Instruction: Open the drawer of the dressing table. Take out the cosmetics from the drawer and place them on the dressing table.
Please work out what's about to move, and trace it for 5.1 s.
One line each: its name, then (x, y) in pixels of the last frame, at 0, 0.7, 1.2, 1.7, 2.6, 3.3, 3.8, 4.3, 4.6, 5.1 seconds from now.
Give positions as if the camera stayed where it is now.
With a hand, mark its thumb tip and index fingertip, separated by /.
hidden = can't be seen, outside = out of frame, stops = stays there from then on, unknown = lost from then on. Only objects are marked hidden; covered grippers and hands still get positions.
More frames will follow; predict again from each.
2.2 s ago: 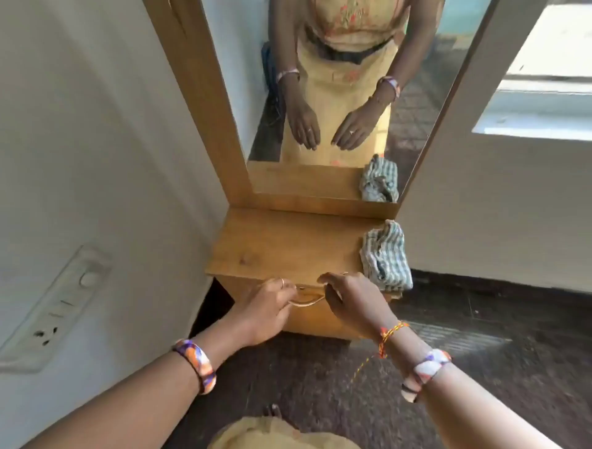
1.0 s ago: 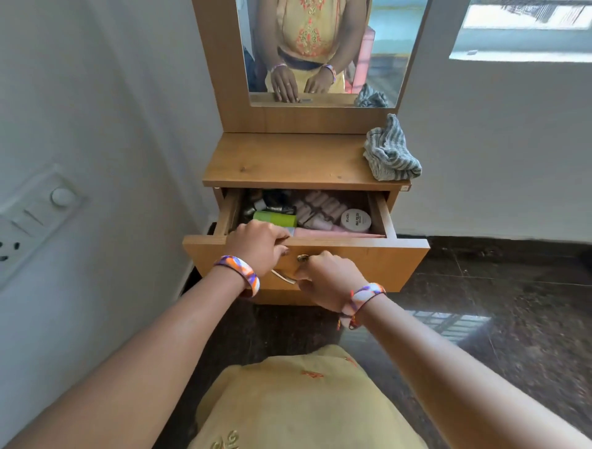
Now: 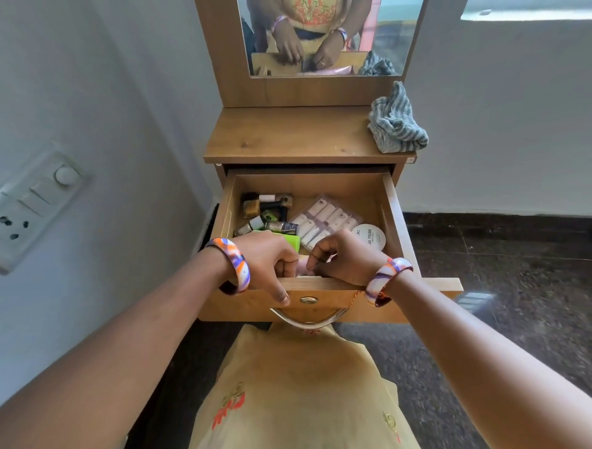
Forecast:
wooden drawer: (313, 259) (311, 245) stops
nail polish with white cap: (269, 199) (260, 200) (255, 200) (244, 113) (245, 92) (245, 97) (245, 97) (245, 97) (245, 97) hidden
shimmery nail polish with dark metallic cap: (281, 228) (281, 228) (283, 194) (271, 116) (257, 92) stops
yellow nail polish with black cap: (255, 208) (255, 208) (255, 208) (255, 208) (255, 208) (247, 186) (241, 167) (222, 111) (223, 93) (233, 100)
dark nail polish with pale pink cap: hidden hidden hidden (258, 191) (258, 191) (254, 195) (251, 198) (254, 167) (258, 106) (252, 102)
left hand: (293, 301)/(287, 281) (251, 221)/(256, 215) (255, 203)/(255, 194) (246, 110)/(239, 95) (241, 99)/(237, 90) (267, 203)/(271, 198) (252, 159)/(254, 157) (227, 101)/(227, 93) (237, 93)/(227, 87) (243, 89)/(234, 82)
right hand: (314, 264)/(307, 268) (288, 222)/(283, 219) (291, 199)/(284, 197) (263, 116)/(267, 115) (259, 108)/(265, 107) (288, 195)/(283, 196) (267, 191)/(267, 195) (260, 160)/(258, 153) (260, 98)/(253, 94) (254, 79)/(256, 89)

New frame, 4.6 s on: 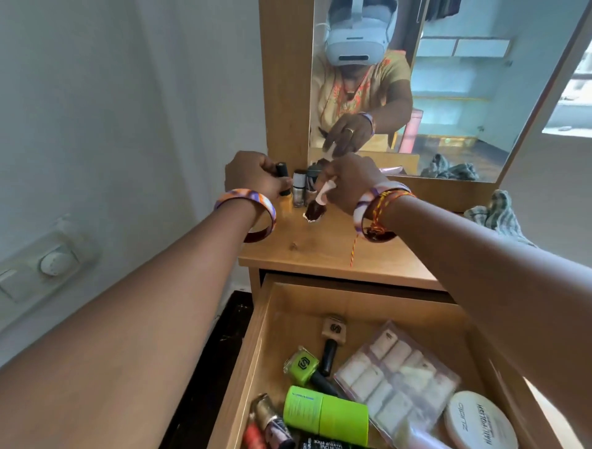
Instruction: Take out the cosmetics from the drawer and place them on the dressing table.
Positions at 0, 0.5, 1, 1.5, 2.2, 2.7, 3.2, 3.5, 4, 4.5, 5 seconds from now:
yellow nail polish with black cap: (284, 185) (292, 193) (295, 193) (293, 201) (293, 201) (293, 201) (293, 201) (293, 201) (293, 201) hidden hidden
dark nail polish with pale pink cap: (319, 202) (308, 196) (308, 193) (307, 194) (307, 194) (307, 194) (307, 194) hidden hidden hidden hidden
green nail polish with black cap: (309, 372) (309, 372) (309, 372) (309, 372) (310, 372) (313, 243) (291, 203) (290, 203) (293, 207) stops
beige nail polish with black cap: (332, 340) (332, 340) (332, 340) (332, 340) (335, 296) (338, 253) (308, 206) stops
lime green cosmetic stick: (326, 416) (326, 416) (326, 416) (326, 416) (326, 416) (326, 416) (326, 416) (326, 416) (326, 416) (326, 416) (334, 368)
left hand: (294, 185)/(282, 177) (300, 180)/(289, 172) (297, 178)/(283, 167) (314, 320)/(309, 315) (295, 346)/(310, 336) (309, 269)/(323, 246) (297, 216)/(287, 207) (296, 213)/(287, 208) (291, 215)/(277, 201) (319, 437)/(320, 385) (313, 388)/(325, 354)
right hand: (324, 193)/(313, 188) (315, 171)/(315, 182) (316, 173)/(313, 155) (341, 304)/(325, 305) (331, 341)/(315, 331) (349, 251)/(335, 246) (314, 204)/(304, 191) (301, 215)/(306, 193) (316, 222)/(320, 212) (362, 377)/(343, 369) (381, 330)/(367, 328)

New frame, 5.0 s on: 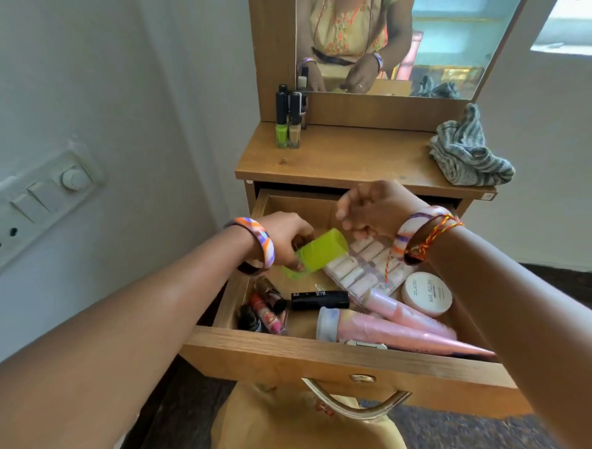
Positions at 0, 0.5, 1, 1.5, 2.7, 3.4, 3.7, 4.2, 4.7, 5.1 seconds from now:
lime green cosmetic stick: (317, 253) (320, 130) (323, 105) (323, 99) (321, 94) stops
small gold bottle with dark top: (270, 294) (270, 294) (270, 294) (270, 294) hidden (294, 160) (308, 127) (324, 122) (323, 110) (321, 119)
black makeup stick: (320, 300) (320, 300) (320, 300) (320, 300) (302, 298) (343, 172) (339, 136) (340, 119) (338, 113) (338, 114)
left hand: (301, 267)/(310, 247) (323, 149)/(320, 139) (324, 139)/(311, 111) (326, 131)/(318, 108) (280, 280)/(285, 275) (299, 166)/(296, 157) (318, 122)/(307, 127) (318, 121)/(316, 115) (317, 126)/(311, 107) (316, 143)/(320, 134)
right hand: (355, 223)/(343, 218) (317, 161)/(325, 135) (330, 124)/(329, 115) (330, 111)/(333, 124) (308, 297)/(308, 286) (340, 158)/(330, 150) (332, 134)/(337, 121) (329, 138)/(338, 120) (333, 134)/(338, 124) (344, 157)/(358, 142)

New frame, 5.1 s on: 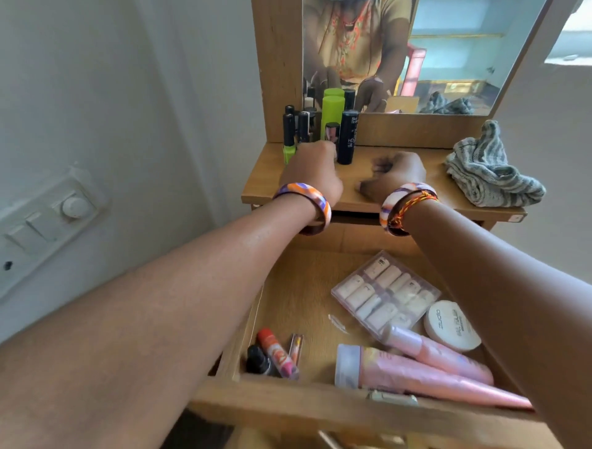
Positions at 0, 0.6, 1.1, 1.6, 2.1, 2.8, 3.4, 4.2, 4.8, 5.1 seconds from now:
pink and orange lip balm: (278, 354) (289, 302) (300, 254) (308, 169) (332, 162) (327, 143) (323, 158) (331, 149) stops
black nail polish with white label: (258, 360) (258, 360) (258, 360) (298, 254) (357, 161) (353, 158) (352, 157) (347, 155) stops
left hand: (326, 167)/(330, 157) (302, 356)/(309, 356) (307, 239)/(308, 236) (310, 156)/(309, 142) (333, 152)/(328, 154) (314, 161)/(314, 151) (316, 136)/(319, 119) (331, 163)/(318, 123) (369, 317)/(362, 309) (353, 321)/(349, 311)
right hand: (355, 180)/(369, 164) (328, 336)/(317, 318) (268, 357)/(261, 329) (293, 251)/(306, 259) (356, 152)/(360, 156) (348, 154)/(355, 150) (350, 156)/(355, 147) (338, 174)/(354, 157) (399, 310)/(393, 300) (420, 366)/(404, 338)

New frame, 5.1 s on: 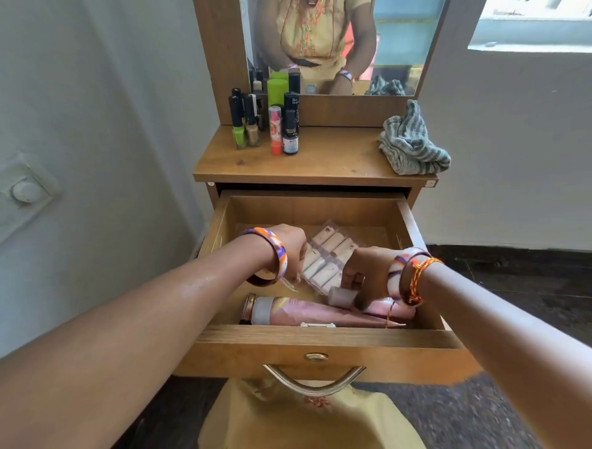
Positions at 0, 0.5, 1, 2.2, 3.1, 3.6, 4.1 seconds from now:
small pink spray bottle: (370, 304) (352, 153) (329, 140) (318, 133) stops
round white tub: (380, 278) (380, 278) (380, 278) (372, 276) (341, 153) (341, 140) (340, 126)
left hand: (298, 276)/(296, 270) (337, 193)/(316, 153) (325, 163)/(325, 155) (355, 277)/(355, 268) (328, 178)/(339, 169) unknown
right hand: (352, 307)/(343, 288) (364, 148)/(377, 132) (327, 131)/(323, 128) (376, 288)/(370, 257) (339, 163)/(335, 146) unknown

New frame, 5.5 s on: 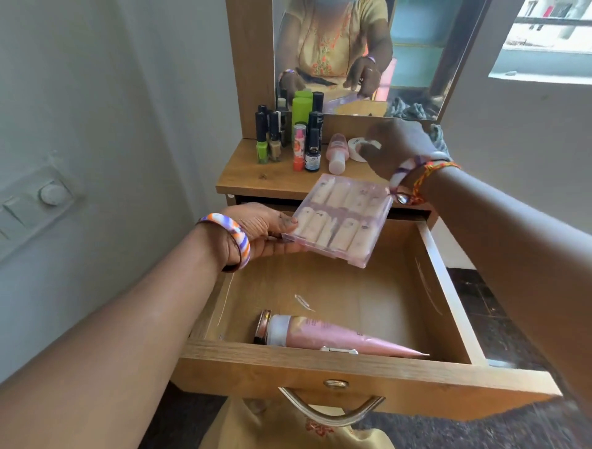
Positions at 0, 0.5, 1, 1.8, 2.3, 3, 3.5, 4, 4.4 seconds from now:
small pink spray bottle: (337, 154) (343, 152) (351, 150) (346, 150) (351, 156) stops
clear box of artificial nails: (339, 218) (341, 203) (356, 187) (354, 176) stops
large pink lotion tube: (338, 337) (338, 337) (338, 337) (338, 337) (338, 337) (368, 324) stops
slim lip gloss with black cap: (263, 327) (263, 327) (263, 327) (263, 327) (263, 327) (265, 324) (280, 294) (277, 152) (256, 159)
left hand: (298, 226)/(305, 229) (310, 210)/(312, 214) (342, 201)/(335, 202) (328, 213)/(324, 206) (322, 300)/(318, 282) (261, 325)/(267, 301) (288, 283)/(292, 284) (260, 169)/(268, 165) (257, 165)/(252, 157)

